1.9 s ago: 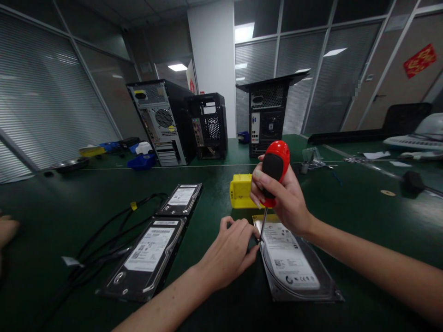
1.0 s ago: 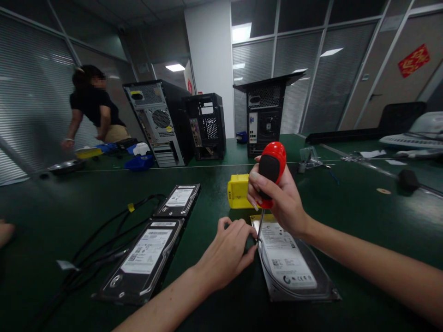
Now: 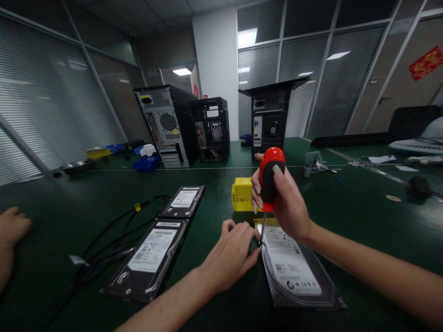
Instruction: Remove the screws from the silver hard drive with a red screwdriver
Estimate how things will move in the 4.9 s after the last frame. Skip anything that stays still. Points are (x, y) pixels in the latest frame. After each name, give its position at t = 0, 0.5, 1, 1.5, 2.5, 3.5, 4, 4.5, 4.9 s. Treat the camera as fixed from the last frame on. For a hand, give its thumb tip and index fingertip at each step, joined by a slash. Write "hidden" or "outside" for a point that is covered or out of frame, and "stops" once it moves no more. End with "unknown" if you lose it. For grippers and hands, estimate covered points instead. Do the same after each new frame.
red and black screwdriver: (271, 182) (265, 182) (265, 184) (266, 185) (269, 184) (265, 181) (266, 181) (263, 184) (292, 161)
right hand: (272, 170)/(261, 164) (264, 171)/(261, 168) (253, 174)/(262, 172) (256, 173)/(263, 173) (276, 165)/(262, 166) (275, 157)/(254, 166) (276, 156)/(255, 164) (266, 162)/(259, 169) (298, 132)/(285, 130)

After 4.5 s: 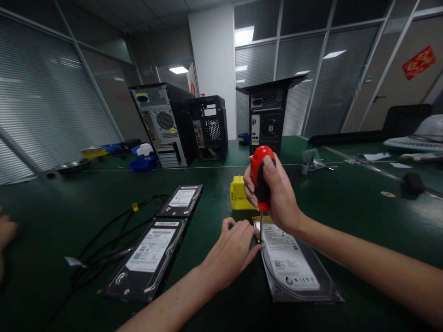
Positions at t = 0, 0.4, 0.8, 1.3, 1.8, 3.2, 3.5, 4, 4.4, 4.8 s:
red and black screwdriver: (262, 181) (291, 158) (278, 213) hidden hidden hidden (241, 194) (258, 201) (322, 243) (321, 247)
left hand: (259, 246)/(259, 241) (260, 247)/(259, 241) (259, 247)/(258, 241) (260, 245)/(253, 246) (264, 243)/(254, 254) (262, 237)/(256, 254) stops
right hand: (265, 159)/(258, 167) (297, 128)/(284, 126) (265, 213)/(268, 215) (245, 202)/(247, 197) (244, 204)/(244, 197) unknown

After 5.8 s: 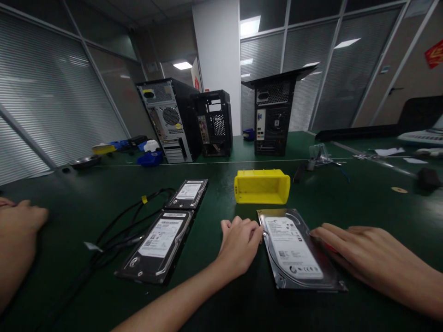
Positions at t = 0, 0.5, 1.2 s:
red and black screwdriver: (330, 247) (335, 249) (355, 159)
right hand: (334, 246)/(317, 245) (340, 246)/(315, 237) (338, 133)/(352, 126)

